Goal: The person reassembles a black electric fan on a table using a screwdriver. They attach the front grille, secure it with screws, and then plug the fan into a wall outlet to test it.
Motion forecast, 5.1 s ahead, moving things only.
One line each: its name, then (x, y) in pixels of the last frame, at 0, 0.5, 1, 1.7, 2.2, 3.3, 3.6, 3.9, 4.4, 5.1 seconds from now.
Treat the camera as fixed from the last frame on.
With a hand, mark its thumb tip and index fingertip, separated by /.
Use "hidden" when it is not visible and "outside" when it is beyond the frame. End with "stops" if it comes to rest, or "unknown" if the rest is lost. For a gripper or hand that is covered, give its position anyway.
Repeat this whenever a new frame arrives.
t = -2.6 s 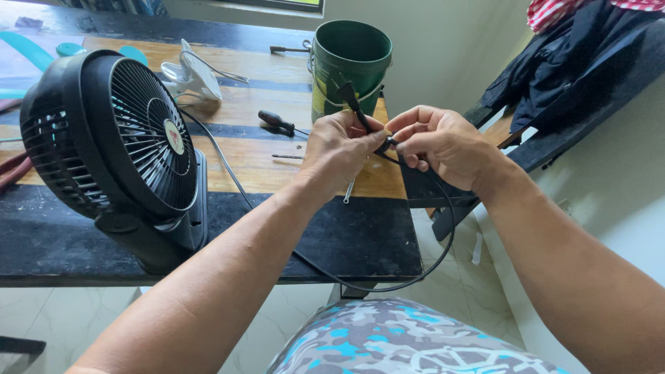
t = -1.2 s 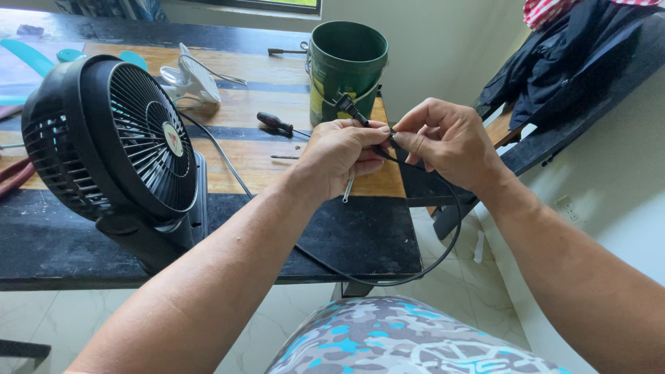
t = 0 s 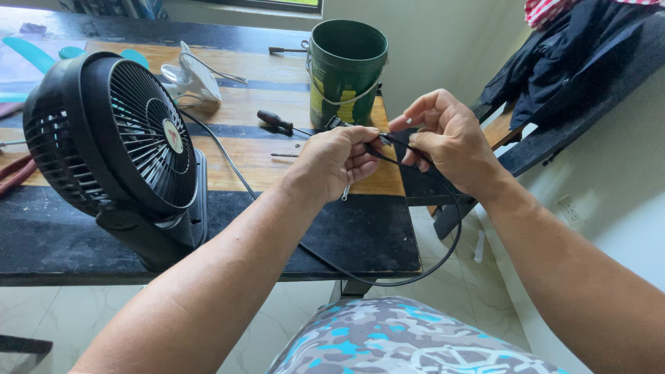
black power cord with plug: (343, 125) (335, 121) (346, 112) (368, 97) (373, 106) (347, 115) (357, 136) (349, 121) (353, 98) (326, 115)
left hand: (373, 128)/(373, 137) (370, 127)/(371, 134) (382, 127)/(384, 141) (387, 132)/(389, 130) (392, 141)/(393, 139) (376, 137)/(374, 153) (375, 140)/(372, 159) (381, 134)/(376, 147) (382, 125)/(383, 132) (347, 130)/(354, 139)
right hand: (413, 133)/(411, 113) (380, 147)/(397, 111) (395, 125)/(408, 102) (401, 130)/(384, 126) (398, 135)/(384, 135) (397, 140)/(391, 149) (380, 158)/(386, 141) (383, 145)/(393, 146) (394, 130)/(394, 136) (355, 139)/(350, 148)

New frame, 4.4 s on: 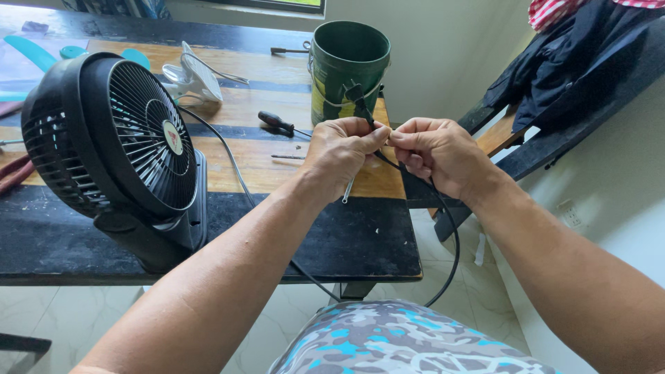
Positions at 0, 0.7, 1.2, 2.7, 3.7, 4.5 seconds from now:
black electric fan: (123, 156) (123, 156) (123, 156) (515, 123) (581, 122) (580, 139)
black power cord with plug: (357, 99) (329, 118) (277, 128) outside outside (655, 107)
left hand: (387, 126)/(387, 133) (351, 131)/(357, 140) (175, 128)/(36, 70) outside (593, 110)/(572, 73) (587, 138)/(579, 109)
right hand: (398, 131)/(398, 138) (359, 140)/(354, 149) (302, 140)/(297, 150) (610, 117)/(583, 126) (630, 167)/(613, 169) (592, 176)/(585, 179)

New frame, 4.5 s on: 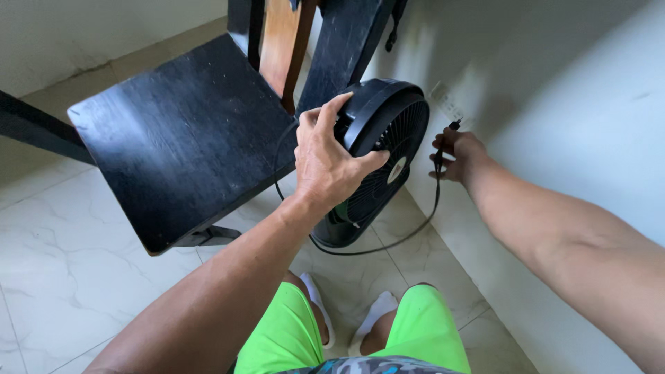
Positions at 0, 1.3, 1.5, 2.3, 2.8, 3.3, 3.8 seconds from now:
black electric fan: (376, 156) (339, 202) (329, 261) outside outside outside outside
black power cord with plug: (451, 131) outside stops
left hand: (382, 161)/(348, 95) (339, 193)/(278, 107) (310, 248)/(208, 127) unknown
right hand: (445, 129)/(438, 136) (439, 128)/(435, 144) (427, 145)/(406, 163) (315, 252)/(223, 280) (263, 226)/(190, 271) (254, 259)/(196, 277) (222, 286)/(158, 335)

